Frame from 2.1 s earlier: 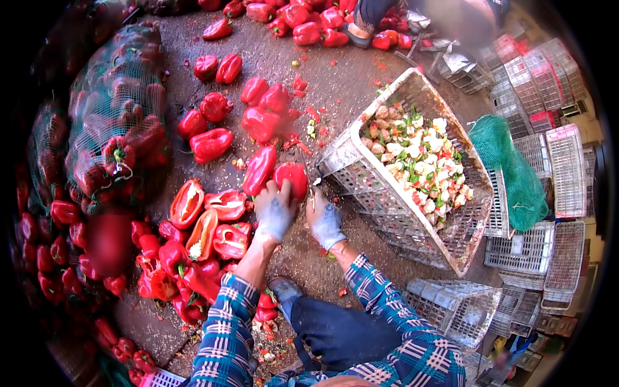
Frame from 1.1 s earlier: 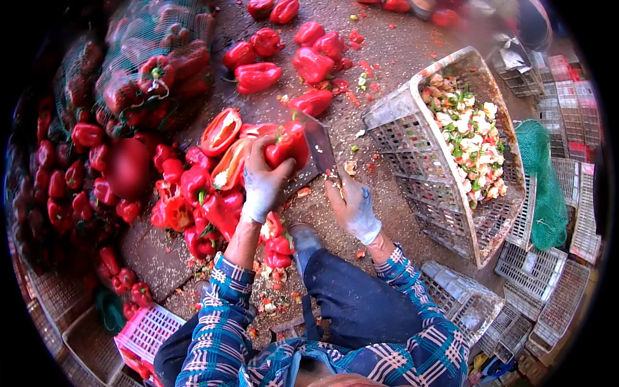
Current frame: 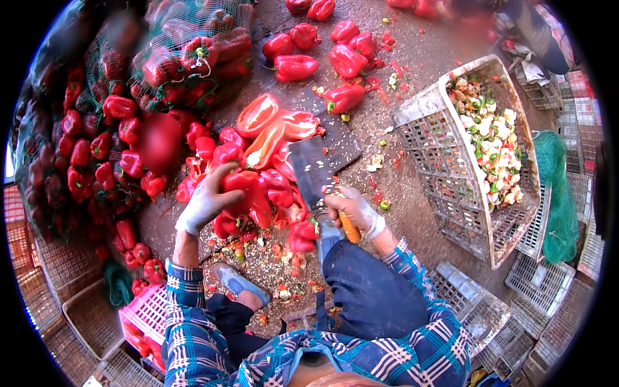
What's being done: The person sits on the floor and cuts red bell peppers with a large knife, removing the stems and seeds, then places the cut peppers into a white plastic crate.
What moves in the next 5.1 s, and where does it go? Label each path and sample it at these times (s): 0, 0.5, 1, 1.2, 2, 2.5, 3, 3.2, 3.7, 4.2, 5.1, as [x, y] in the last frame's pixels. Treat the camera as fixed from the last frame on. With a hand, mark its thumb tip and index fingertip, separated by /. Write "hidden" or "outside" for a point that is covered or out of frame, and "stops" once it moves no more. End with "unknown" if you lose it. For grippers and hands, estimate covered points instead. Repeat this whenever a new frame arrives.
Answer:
cleaver with orange handle: [314, 174] [359, 149] [375, 146] [348, 154] [256, 197] [316, 157] [339, 155] [344, 156] [340, 148] [284, 159] [344, 146]
long red bell pepper: [344, 98] [351, 94] [335, 115] [313, 137] [244, 220] [271, 183] stops
red bell pepper: [295, 68] [295, 68] [295, 68] [295, 68] [295, 68] [295, 68] [303, 67] [297, 67] [271, 85] [276, 146] [303, 166]
left hand: [242, 190]/[235, 164] [345, 104]/[338, 93] [326, 112]/[334, 117] [301, 139]/[312, 142] [226, 226]/[235, 214] [253, 135]/[241, 119] [292, 78]/[296, 63] [289, 78]/[289, 64] [263, 81]/[267, 81] [257, 142]/[265, 143] [291, 115]/[283, 86]
right hand: [327, 198]/[327, 206] [360, 175]/[357, 185] [368, 180]/[370, 175] [349, 190]/[356, 171] [274, 216]/[279, 209] [322, 189]/[320, 193] [344, 182]/[343, 191] [348, 183]/[347, 191] [344, 177]/[344, 179] [302, 185]/[303, 166] [344, 174]/[342, 183]

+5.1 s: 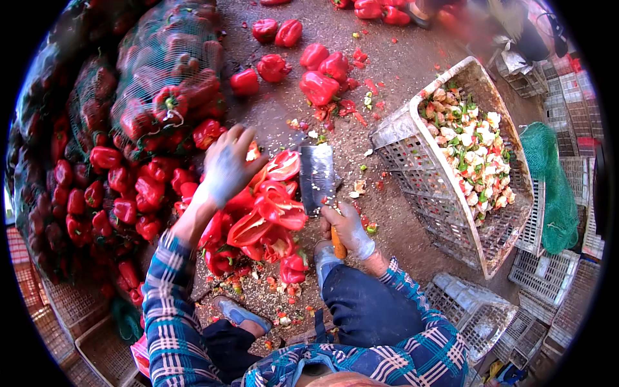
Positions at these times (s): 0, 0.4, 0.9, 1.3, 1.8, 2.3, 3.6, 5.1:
cleaver with orange handle: [318, 180] [347, 180] [341, 165] [285, 174] [242, 203] [242, 235] [234, 259] [190, 215]
red bell pepper: [318, 88] [325, 86] [289, 123] [251, 185] [209, 224] [216, 235] hidden hidden
red bell pepper: hidden hidden hidden [123, 214] [123, 214] [123, 214] [128, 199] hidden
left hand: [260, 159]/[248, 129] [334, 98]/[320, 72] [284, 114]/[288, 110] [244, 189]/[234, 173] [199, 235]/[195, 216] [215, 246]/[199, 230] [133, 198]/[120, 202] [174, 249]/[165, 238]
right hand: [321, 208]/[321, 216] [348, 205]/[346, 213] [343, 198]/[342, 197] [297, 220]/[296, 209] [255, 251]/[255, 239] [243, 249]/[244, 236] [254, 273]/[257, 264] [208, 237]/[214, 236]

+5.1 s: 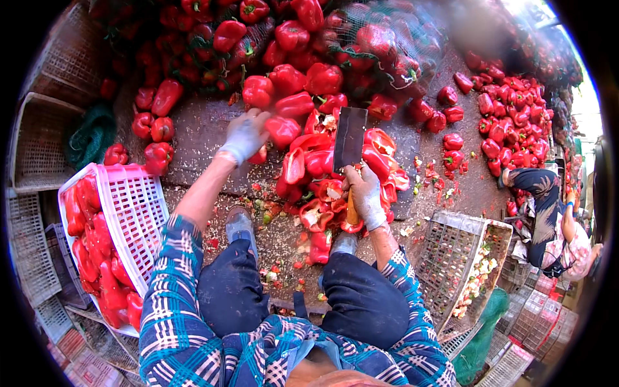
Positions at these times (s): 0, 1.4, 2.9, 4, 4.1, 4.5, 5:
cleaver with orange handle: [350, 140] [334, 141] [297, 158] [337, 139] [336, 149] [321, 151] [300, 150]
red bell pepper: [281, 131] [285, 145] hidden hidden hidden hidden hidden
red bell pepper: [257, 92] [257, 92] [280, 162] hidden hidden hidden hidden
red bell pepper: [294, 104] [294, 104] [294, 104] [308, 121] [311, 123] [306, 129] [293, 121]
left hand: [266, 134]/[267, 118] [275, 147]/[274, 139] [285, 165]/[275, 144] [300, 100]/[311, 105] [301, 105]/[314, 109] [298, 117]/[309, 122] [283, 113]/[296, 119]
right hand: [347, 168]/[344, 171] [336, 172]/[335, 168] [302, 178]/[306, 176] [336, 172]/[340, 159] [335, 172]/[341, 155] [326, 173]/[329, 160] [315, 176]/[319, 159]

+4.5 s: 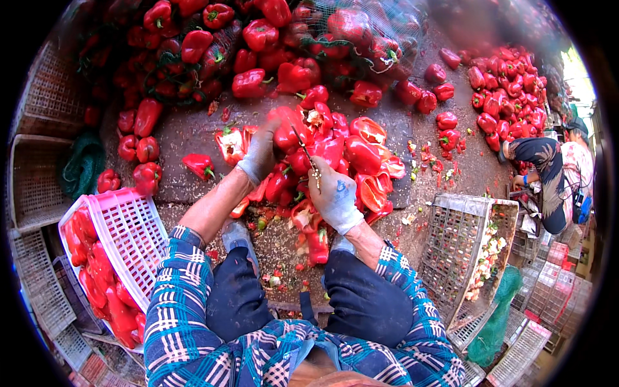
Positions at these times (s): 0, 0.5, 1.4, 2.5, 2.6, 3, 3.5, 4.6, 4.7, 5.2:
cleaver with orange handle: [305, 151] [283, 150] [329, 135] [310, 153] [301, 151] [300, 140] [299, 140] [312, 150] [308, 151] [352, 133]
red bell pepper: [287, 130] [273, 123] hidden hidden hidden hidden hidden hidden hidden hidden
red bell pepper: hidden hidden [285, 101] [303, 135] [295, 138] [265, 167] hidden hidden hidden hidden
red bell pepper with green stem: [249, 83] [249, 83] [249, 83] [249, 83] [249, 83] [249, 83] [260, 95] [279, 144] [277, 149] hidden
left hand: [277, 118]/[290, 122] [262, 117]/[276, 121] [274, 107]/[284, 91] [291, 128]/[304, 131] [286, 135]/[299, 138] [264, 151]/[257, 119] [262, 99]/[249, 89] [272, 144]/[277, 134] [268, 156]/[272, 137] [315, 98]/[319, 89]
right hand: [313, 174]/[314, 160] [303, 177]/[304, 160] [330, 173]/[331, 163] [312, 172]/[317, 163] [308, 173]/[314, 167] [307, 168]/[306, 174] [308, 168]/[306, 174] [316, 176]/[314, 180] [312, 179]/[311, 182] [346, 163]/[342, 169]

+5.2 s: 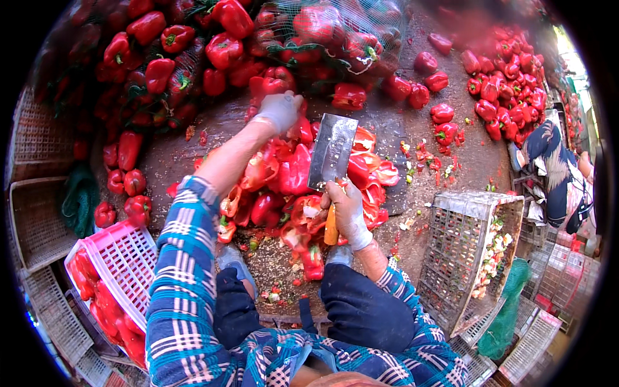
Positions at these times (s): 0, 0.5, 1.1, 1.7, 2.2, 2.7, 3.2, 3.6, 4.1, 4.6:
cleaver with orange handle: [333, 152] [336, 165] [350, 147] [339, 160] [331, 166] [333, 159] [332, 192] stops
red bell pepper: [296, 106] [300, 110] [296, 125] [295, 130] hidden hidden hidden hidden hidden hidden
red bell pepper: [271, 83] [271, 83] [271, 83] [273, 88] [227, 100] [81, 294] [98, 303] [104, 315] stops
left hand: [296, 109]/[299, 98] [292, 114]/[297, 96] [299, 125]/[289, 112] [260, 99]/[262, 77] [217, 107]/[217, 100] [70, 285]/[70, 282] [82, 293]/[84, 291] [95, 319]/[100, 320] [107, 315]/[93, 312] [123, 301]/[112, 295]
right hand: [330, 183]/[327, 189] [335, 194]/[333, 201] [341, 190]/[345, 173] [339, 191]/[336, 191] [332, 196]/[330, 199] [336, 179]/[336, 180] [206, 244]/[202, 208] [111, 316]/[115, 296] [116, 305]/[102, 280] [114, 321]/[96, 304]

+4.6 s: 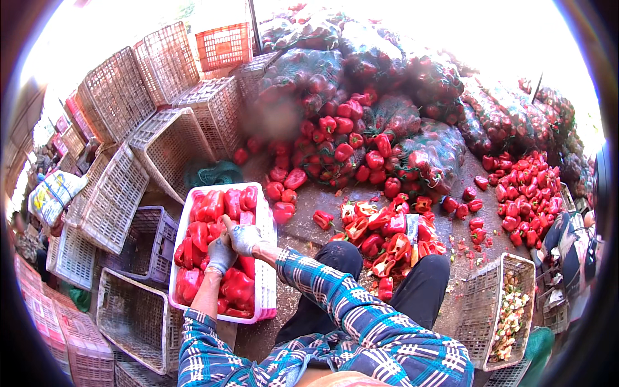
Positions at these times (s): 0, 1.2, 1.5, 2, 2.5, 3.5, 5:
left hand: [236, 242]/[233, 232] [235, 232]/[228, 220] [237, 241]/[232, 233] [238, 248]/[234, 242] [237, 247]/[233, 242] [241, 246]/[232, 238] [503, 346]/[508, 343]
right hand: [231, 237]/[227, 218] [555, 264]/[565, 261] unknown

